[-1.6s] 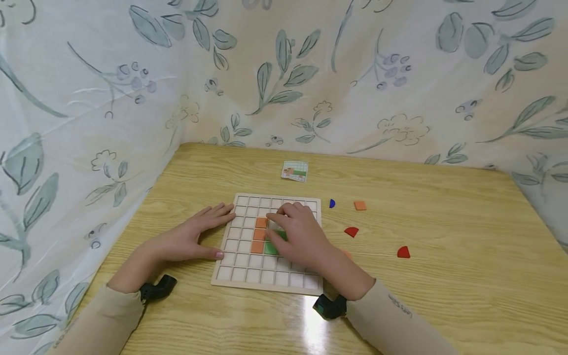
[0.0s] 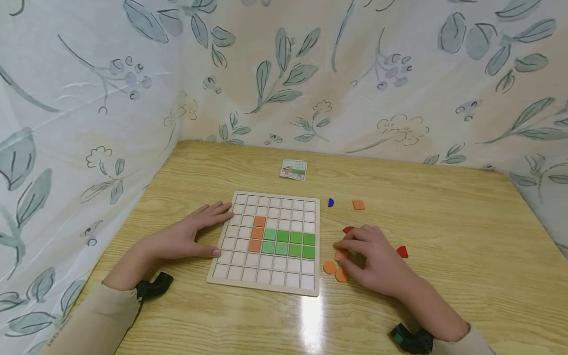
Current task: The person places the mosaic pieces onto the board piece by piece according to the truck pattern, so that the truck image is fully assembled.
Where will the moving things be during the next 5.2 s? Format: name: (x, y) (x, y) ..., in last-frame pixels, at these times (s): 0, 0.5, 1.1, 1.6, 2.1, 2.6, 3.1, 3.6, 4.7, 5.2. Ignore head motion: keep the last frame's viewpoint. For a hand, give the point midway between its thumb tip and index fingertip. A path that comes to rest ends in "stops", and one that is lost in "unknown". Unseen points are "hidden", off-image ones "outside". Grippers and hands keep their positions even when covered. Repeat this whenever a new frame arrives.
red quarter-circle tile: (348, 230) (348, 230) hidden hidden (349, 232) (348, 233) (333, 227) (288, 227) (243, 224) (246, 221)
right hand: (338, 256) (339, 256) (334, 251) (338, 249) (355, 235) (353, 236) (336, 230) (291, 231) (246, 224) (248, 221)

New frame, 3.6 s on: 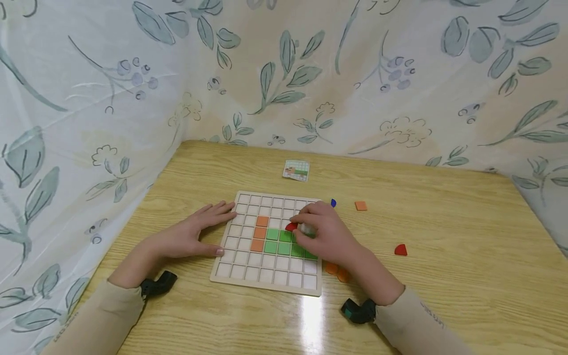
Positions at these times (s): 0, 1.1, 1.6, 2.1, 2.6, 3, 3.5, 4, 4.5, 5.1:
red quarter-circle tile: (291, 227) (246, 223) (249, 221) stops
right hand: (294, 230) (249, 223) (251, 220) (252, 220) (255, 228) (266, 236) (292, 240) (336, 238) (376, 242) (400, 254)

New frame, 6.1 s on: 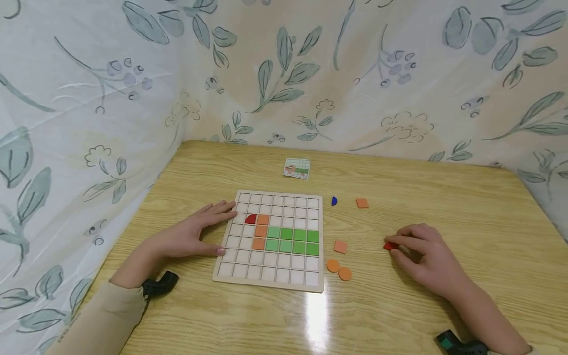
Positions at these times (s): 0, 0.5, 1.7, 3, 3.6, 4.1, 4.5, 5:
red quarter-circle tile: (390, 246) (364, 241) (273, 236) (236, 229) stops
right hand: (392, 248) (366, 244) (273, 238) (235, 230) (237, 232) (244, 246) (267, 244) (308, 219)

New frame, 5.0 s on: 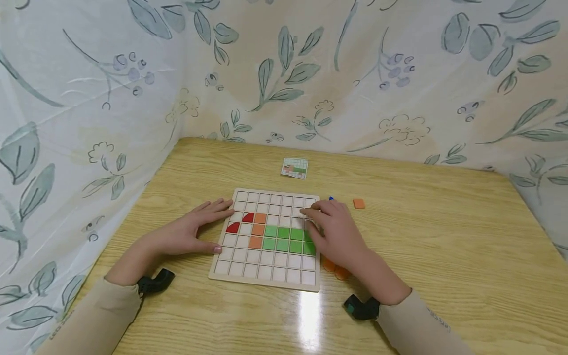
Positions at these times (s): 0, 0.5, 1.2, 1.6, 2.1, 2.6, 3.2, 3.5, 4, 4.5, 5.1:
blue semicircle tile: (331, 197) (332, 200) (332, 203) (330, 204) (311, 210) (273, 224) (249, 227) (243, 230) stops
right hand: (305, 219) (330, 199) (333, 203) (332, 204) (312, 211) (276, 229) (250, 228) (246, 231) (244, 232) (245, 237) (268, 241)

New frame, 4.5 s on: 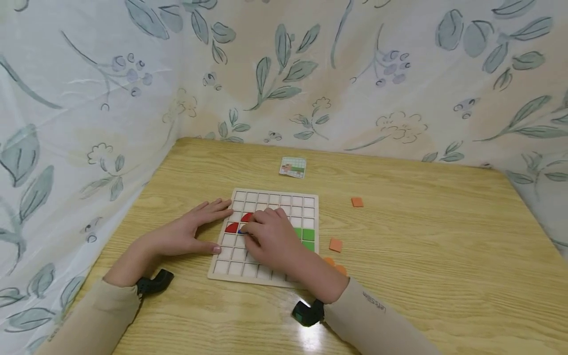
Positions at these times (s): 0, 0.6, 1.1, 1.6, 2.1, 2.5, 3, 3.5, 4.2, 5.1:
orange square tile: (335, 245) (335, 245) (335, 244) (335, 244) (335, 244) (335, 244) (330, 240) (304, 239) (271, 237) (232, 237)
right hand: (244, 236) (267, 240) (302, 237) (328, 236) (334, 245) (333, 245) (329, 243) (302, 242) (267, 241) (229, 239)

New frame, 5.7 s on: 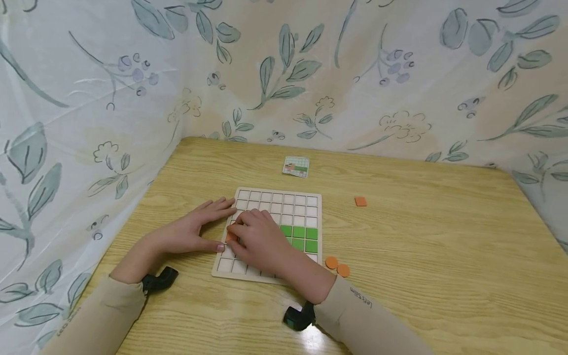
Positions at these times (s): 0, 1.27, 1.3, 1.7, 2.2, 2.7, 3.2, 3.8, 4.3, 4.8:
orange square tile: (360, 201) (360, 201) (360, 201) (360, 201) (359, 201) (359, 202) (359, 203) (358, 203) (352, 203) (322, 215)
right hand: (229, 240) (258, 238) (261, 237) (293, 224) (335, 210) (357, 202) (362, 203) (360, 204) (354, 203) (322, 217)

